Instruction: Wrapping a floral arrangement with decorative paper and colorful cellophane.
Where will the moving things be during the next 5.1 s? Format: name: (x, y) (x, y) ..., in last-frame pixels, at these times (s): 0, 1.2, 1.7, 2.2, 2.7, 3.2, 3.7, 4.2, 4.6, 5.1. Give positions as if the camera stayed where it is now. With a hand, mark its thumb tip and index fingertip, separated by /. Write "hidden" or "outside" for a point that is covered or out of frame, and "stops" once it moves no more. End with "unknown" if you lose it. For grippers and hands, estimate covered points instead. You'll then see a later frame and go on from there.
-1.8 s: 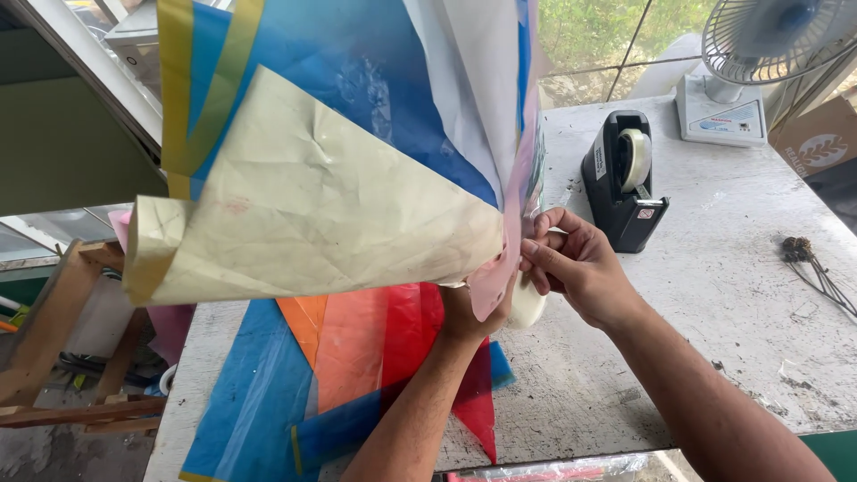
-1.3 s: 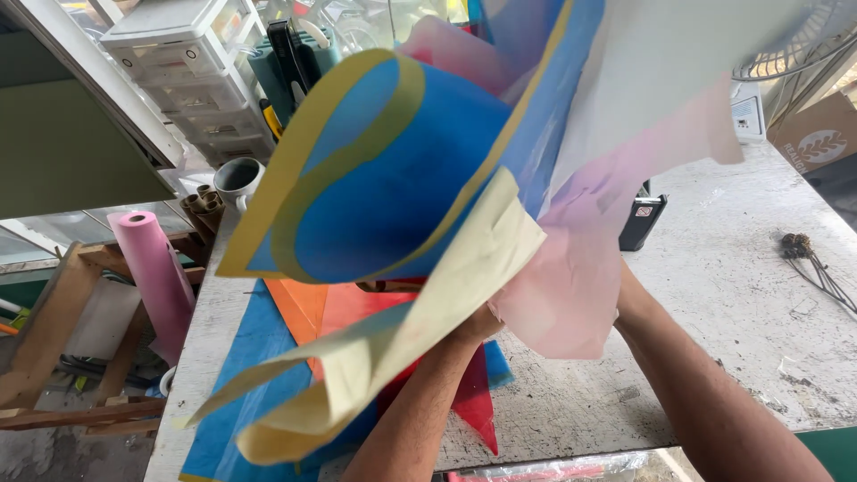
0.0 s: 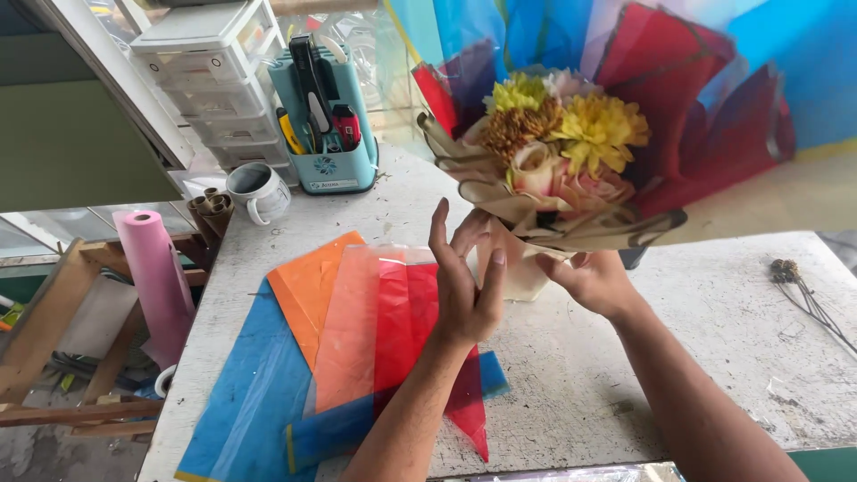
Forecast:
flower bouquet wrapped in paper and cellophane: (576, 154) (558, 181) (535, 176) (512, 178) (491, 175) (488, 172) (486, 172) (511, 165) (512, 173) (523, 214)
left hand: (498, 256)/(443, 202) (542, 284)/(524, 247) (515, 264)/(505, 245) (507, 253)/(502, 239) (499, 248)/(491, 235) (501, 249)/(489, 238) (512, 248)/(485, 226) (530, 262)/(505, 233) (512, 252)/(493, 226) (520, 228)/(490, 232)
right hand: (538, 267)/(535, 241) (566, 280)/(558, 250) (653, 190)/(659, 186) (653, 198)/(652, 183) (645, 243)/(681, 229) (643, 280)/(625, 268) (515, 275)/(504, 266) (518, 277)/(549, 244) (513, 274)/(569, 240) (539, 282)/(584, 204)

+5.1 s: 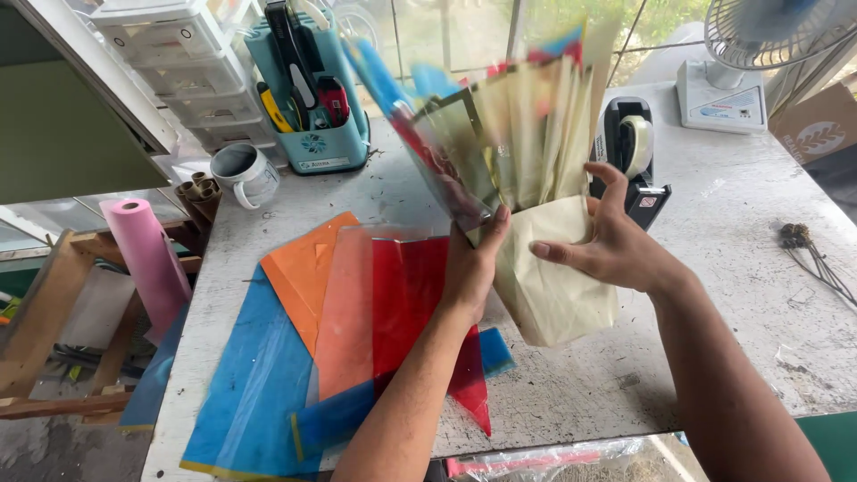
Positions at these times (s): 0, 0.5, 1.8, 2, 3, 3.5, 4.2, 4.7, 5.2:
flower bouquet wrapped in paper and cellophane: (522, 181) (521, 206) (516, 221) (516, 221) (516, 221) (516, 221) (516, 221) (516, 221) (526, 236)
left hand: (520, 197)/(488, 202) (510, 220)/(419, 192) (448, 341)/(436, 313) (450, 348)/(436, 320) (431, 287)/(410, 254) (423, 314)/(411, 292) (418, 306)/(396, 291) (423, 283)/(397, 271) (421, 298)/(395, 293)
right hand: (540, 254)/(588, 168) (527, 270)/(567, 199) (612, 262)/(582, 253) (620, 268)/(584, 269) (596, 279)/(603, 286) (588, 286)/(594, 292) (580, 278)/(589, 285) (577, 279)/(585, 287) (568, 329)/(565, 265)

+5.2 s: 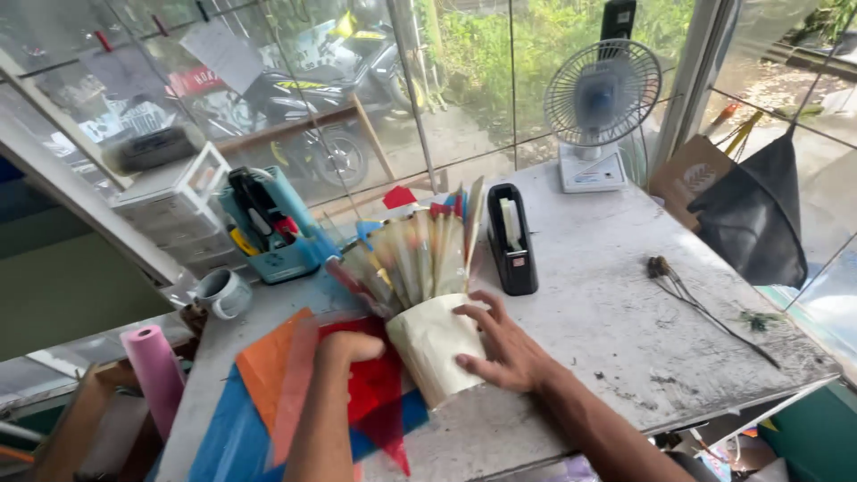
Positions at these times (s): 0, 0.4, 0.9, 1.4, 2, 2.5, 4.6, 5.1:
flower bouquet wrapped in paper and cellophane: (422, 288) (412, 288) (403, 305) (411, 307) (410, 301) (406, 303) (424, 309) (424, 298)
left hand: (377, 355)/(361, 356) (348, 287)/(338, 293) (342, 300)/(337, 291) (312, 253)/(342, 261) (315, 260)/(342, 260) (322, 265)/(327, 252) (330, 266)/(340, 268) (335, 267)/(318, 260)
right hand: (456, 353)/(456, 304) (453, 381)/(439, 326) (467, 375)/(443, 335) (473, 363)/(451, 330) (448, 351)/(446, 322) (436, 220)/(439, 210) (600, 308)/(602, 328) (516, 194)/(532, 198)

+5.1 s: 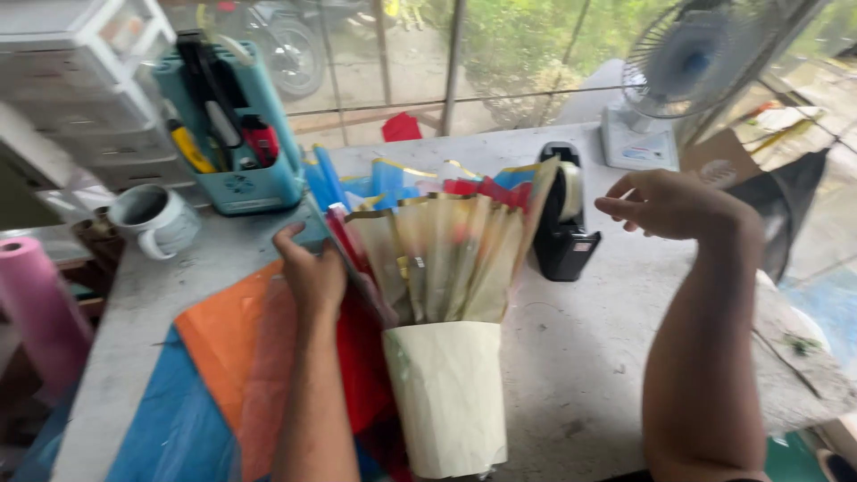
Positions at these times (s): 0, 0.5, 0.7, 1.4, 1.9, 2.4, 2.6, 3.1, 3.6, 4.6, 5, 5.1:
flower bouquet wrapped in paper and cellophane: (435, 295) (429, 292) (430, 290) (441, 289) (438, 280) (439, 277) (440, 278) (441, 280) (440, 279) (440, 293) (422, 295) (419, 300)
left hand: (328, 240)/(303, 225) (345, 251)/(342, 243) (344, 253)/(340, 242) (302, 205)/(330, 215) (314, 211)/(333, 216) (315, 214)/(334, 212) (309, 212)/(329, 210) (309, 213)/(330, 212) (309, 214)/(329, 211) (333, 223)/(351, 228) (329, 232)/(350, 261) (326, 237)/(352, 262)
right hand: (611, 195)/(619, 202) (416, 384)/(407, 345) (407, 385)/(412, 337) (415, 371)/(417, 340) (417, 353)/(422, 337) (421, 344)/(427, 337) (421, 343)/(425, 337) (421, 344)/(424, 338) (423, 341)/(422, 324) (381, 422)/(368, 392) (373, 446)/(344, 400) (379, 454)/(348, 417)

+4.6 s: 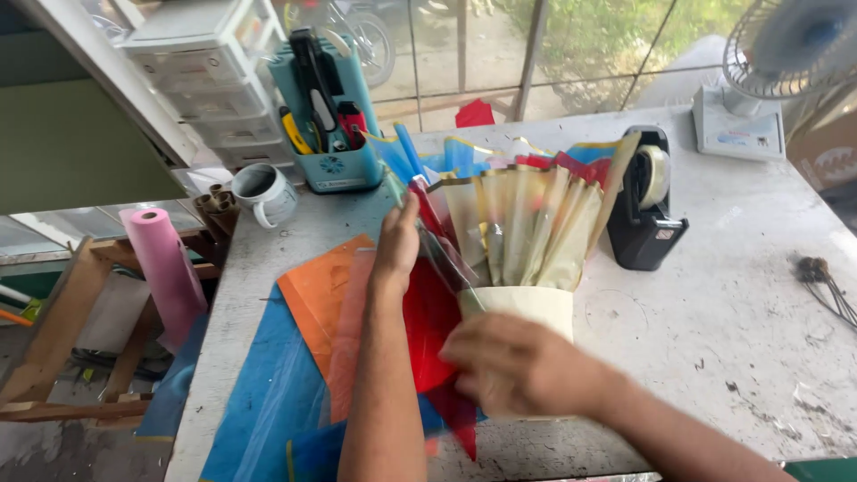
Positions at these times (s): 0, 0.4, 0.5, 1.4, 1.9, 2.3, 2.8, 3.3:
flower bouquet wrapped in paper and cellophane: (516, 261) (499, 262) (496, 267) (516, 253) stops
red cellophane sheet: (428, 335) (428, 335) (419, 326) (494, 229) (518, 237) (524, 266) (556, 260) (523, 276)
left hand: (411, 194)/(424, 201) (407, 203)/(425, 231) (405, 207)/(426, 232) (416, 193)/(423, 170) (464, 221)/(455, 211) (465, 206)/(448, 187) (462, 188)/(444, 172) (481, 233)/(468, 218)
right hand: (462, 374)/(450, 346) (445, 402)/(420, 358) (450, 410)/(423, 374) (568, 266)/(561, 246) (544, 261)/(552, 185) (527, 280)/(535, 208) (569, 246)/(558, 218) (545, 240)/(553, 236)

